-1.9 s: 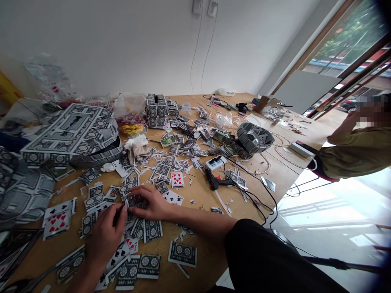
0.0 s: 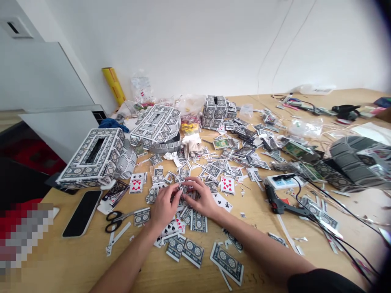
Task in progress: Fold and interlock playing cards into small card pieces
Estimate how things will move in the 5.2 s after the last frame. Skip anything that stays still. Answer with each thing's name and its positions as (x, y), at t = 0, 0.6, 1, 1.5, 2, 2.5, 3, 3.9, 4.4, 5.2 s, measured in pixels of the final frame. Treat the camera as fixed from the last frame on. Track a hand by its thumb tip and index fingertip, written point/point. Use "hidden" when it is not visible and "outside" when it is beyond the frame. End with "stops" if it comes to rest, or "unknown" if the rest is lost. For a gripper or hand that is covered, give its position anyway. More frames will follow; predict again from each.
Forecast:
left hand: (180, 191)/(180, 186) (179, 191)/(180, 186) (179, 191)/(180, 191) (179, 191)/(180, 190) (179, 191)/(180, 190) (178, 191)/(179, 193) (178, 192)/(177, 196) stops

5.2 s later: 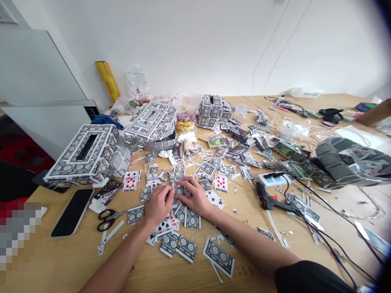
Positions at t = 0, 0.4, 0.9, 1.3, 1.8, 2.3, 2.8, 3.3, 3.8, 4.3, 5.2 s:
folded patterned playing card piece: hidden hidden hidden hidden hidden (171, 187) (171, 189) (172, 195) (171, 192) (170, 189) (166, 192)
left hand: (173, 189)/(173, 196) (171, 188)/(172, 194) (165, 185)/(166, 188) (165, 184)/(164, 181) (166, 195)/(168, 179) (169, 188)/(171, 187) (168, 191)/(168, 192) (171, 193)/(175, 193) (171, 192)/(176, 190) (168, 189)/(169, 186) (171, 189)/(170, 184)
right hand: (176, 196)/(175, 183) (176, 195)/(175, 182) (176, 195)/(177, 178) (172, 205)/(172, 188) (186, 183)/(182, 181) (184, 188)/(183, 178) (185, 189)/(184, 183) (186, 195)/(178, 188) (188, 190)/(179, 186) (188, 189)/(179, 184) (185, 190)/(179, 188)

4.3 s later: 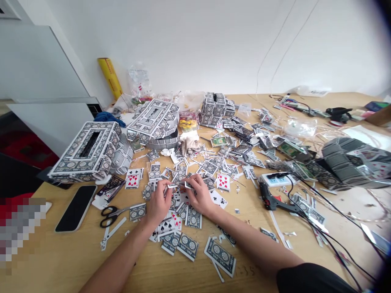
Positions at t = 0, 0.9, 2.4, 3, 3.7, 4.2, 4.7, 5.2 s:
left hand: (170, 187)/(170, 184) (173, 187)/(171, 181) (174, 188)/(176, 186) (176, 189)/(178, 188) (173, 188)/(175, 187) (174, 189)/(176, 188) stops
right hand: (189, 187)/(181, 182) (186, 188)/(181, 186) (180, 191)/(182, 186) (179, 190)/(185, 191) (179, 190)/(183, 190) stops

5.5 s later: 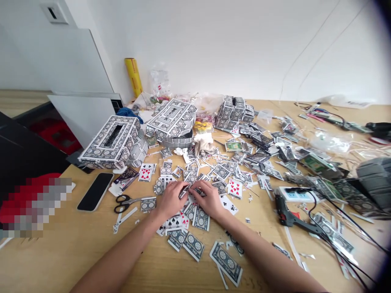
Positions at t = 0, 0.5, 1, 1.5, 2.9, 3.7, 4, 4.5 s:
left hand: (186, 191)/(190, 186) (184, 187)/(185, 183) (183, 188)/(184, 181) (183, 185)/(183, 179) (185, 188)/(189, 187) (185, 189)/(189, 184) stops
right hand: (192, 188)/(191, 190) (192, 193)/(189, 186) (190, 196)/(186, 185) (191, 192)/(189, 183) (187, 202)/(184, 182) (188, 192)/(189, 178) stops

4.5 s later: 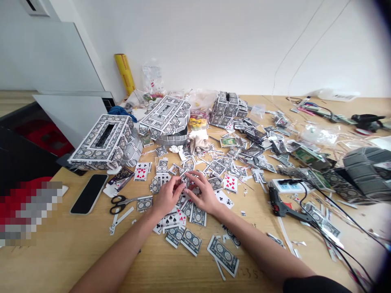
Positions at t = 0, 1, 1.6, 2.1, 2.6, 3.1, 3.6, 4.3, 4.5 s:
folded patterned playing card piece: (190, 185) (189, 183) (188, 185) (189, 186) (192, 188) (191, 187) (193, 188) (192, 182) (195, 178)
folded patterned playing card piece: (182, 183) (183, 182) (181, 185) (183, 187) (186, 187) (181, 174) (186, 176) stops
left hand: (183, 184)/(183, 182) (181, 184)/(181, 189) (184, 189)/(183, 189) (187, 194)/(188, 179) (193, 199)/(194, 177) (185, 183)/(180, 167) (187, 185)/(184, 170) (188, 189)/(187, 174) (188, 187)/(185, 172)
right hand: (185, 190)/(184, 174) (186, 188)/(184, 176) (184, 191)/(183, 180) (187, 188)/(186, 181) (192, 183)/(188, 182) (189, 185)/(185, 178) (193, 182)/(188, 177) (193, 180)/(189, 173) (195, 178)/(191, 169)

